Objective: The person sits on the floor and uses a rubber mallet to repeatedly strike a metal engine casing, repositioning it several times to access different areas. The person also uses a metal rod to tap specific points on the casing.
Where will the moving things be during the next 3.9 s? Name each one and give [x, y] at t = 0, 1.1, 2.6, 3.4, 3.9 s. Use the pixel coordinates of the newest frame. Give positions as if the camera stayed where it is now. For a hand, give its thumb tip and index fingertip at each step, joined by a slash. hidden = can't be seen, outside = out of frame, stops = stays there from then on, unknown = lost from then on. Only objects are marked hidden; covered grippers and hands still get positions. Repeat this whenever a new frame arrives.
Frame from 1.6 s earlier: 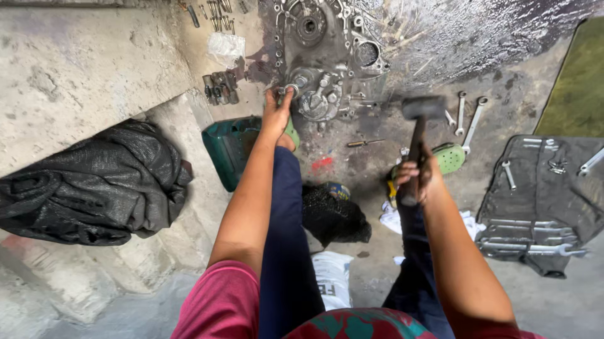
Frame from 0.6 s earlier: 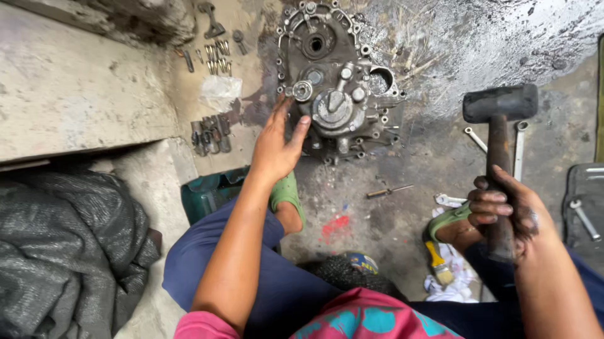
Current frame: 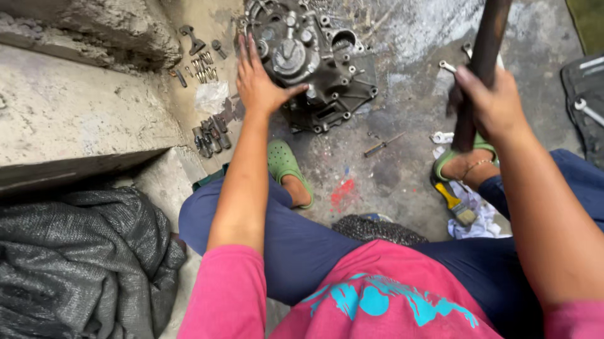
black rubber mallet: [488, 42] [552, 64] [479, 61] [509, 17] [509, 17]
left hand: [307, 90]/[249, 35] [290, 88]/[256, 37] [221, 80]/[210, 73] [277, 30]/[260, 34] [270, 35]/[262, 37]
right hand: [460, 67]/[465, 73] [504, 82]/[474, 86] [438, 64]/[434, 81] [510, 50]/[544, 30] [402, 29]/[388, 41]

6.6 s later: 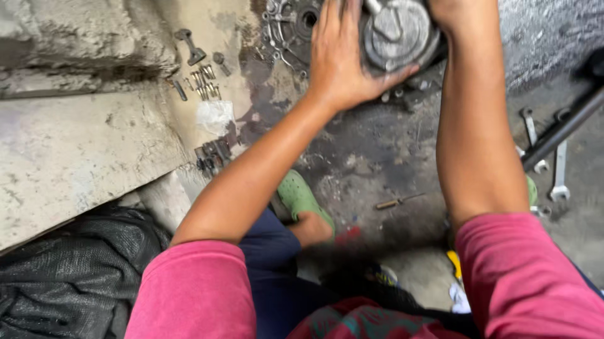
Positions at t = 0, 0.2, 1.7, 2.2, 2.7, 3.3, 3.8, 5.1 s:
black rubber mallet: [580, 111] [580, 111] [580, 111] [580, 111] [580, 111] [580, 111] [580, 111] outside
metal engine casing: [377, 38] [371, 41] [355, 84] [354, 100] [350, 108] [351, 121] [342, 95] [352, 89]
left hand: [411, 67]/outside [390, 90]/[339, 3] [291, 157]/[286, 143] [322, 169]/[325, 158] [272, 149]/[293, 138] [251, 117]/[271, 111] [256, 137]/[267, 125] [265, 122]/[279, 107]

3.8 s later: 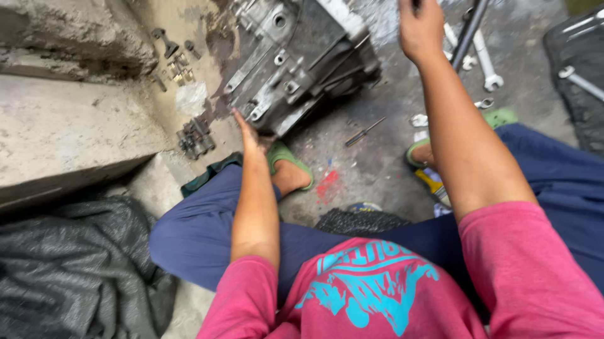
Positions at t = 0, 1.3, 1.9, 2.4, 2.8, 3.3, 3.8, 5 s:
black rubber mallet: [472, 26] outside outside [374, 30] [339, 65] [336, 75] outside outside
metal engine casing: [297, 61] [303, 46] [314, 43] [307, 46] [307, 36] [314, 42] [316, 44] hidden
left hand: [228, 105]/[241, 107] [234, 90]/[249, 88] [245, 88]/[258, 81] [233, 93]/[254, 84] [232, 91]/[249, 89] [235, 89]/[252, 99] [240, 69]/[240, 102] unknown
right hand: outside [477, 26]/[488, 26] [450, 51]/[452, 57] [383, 101]/[386, 107] [358, 118]/[362, 128] [358, 118]/[361, 123] outside [346, 51]/[347, 39]

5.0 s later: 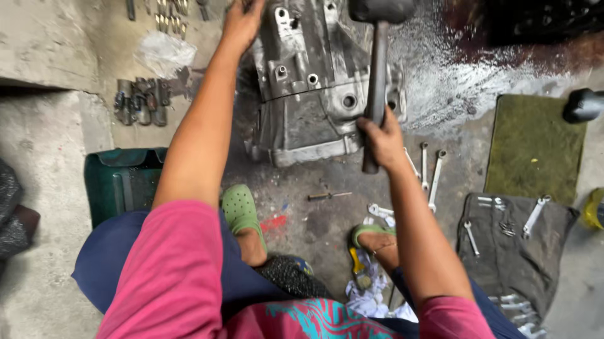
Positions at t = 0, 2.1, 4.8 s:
black rubber mallet: [379, 52] [530, 78] hidden
right hand: [361, 119]/[365, 109] [456, 137]/[469, 130] [505, 82]/[537, 43]

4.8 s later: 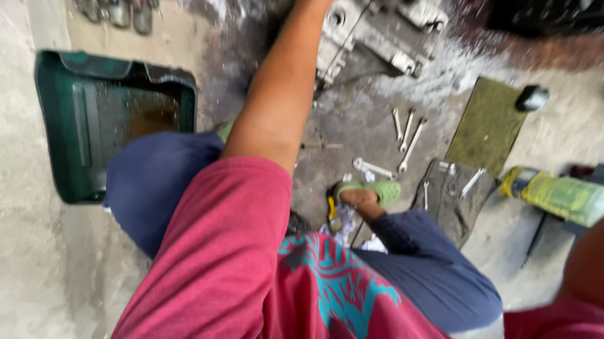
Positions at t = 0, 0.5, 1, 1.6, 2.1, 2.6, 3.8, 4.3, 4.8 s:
black rubber mallet: hidden [532, 37] [427, 59] [430, 76] [411, 70] [418, 30] outside [483, 42] outside
metal engine casing: hidden hidden [366, 8] [355, 2] [349, 2] [336, 5] [360, 18] [364, 11] [364, 16]
right hand: [548, 58]/[584, 27] [521, 78]/[540, 63] [460, 91]/[472, 80] [429, 119]/[441, 122] [413, 113]/[424, 110] [436, 73]/[443, 62] [504, 27]/[536, 25] [491, 68]/[512, 61] outside

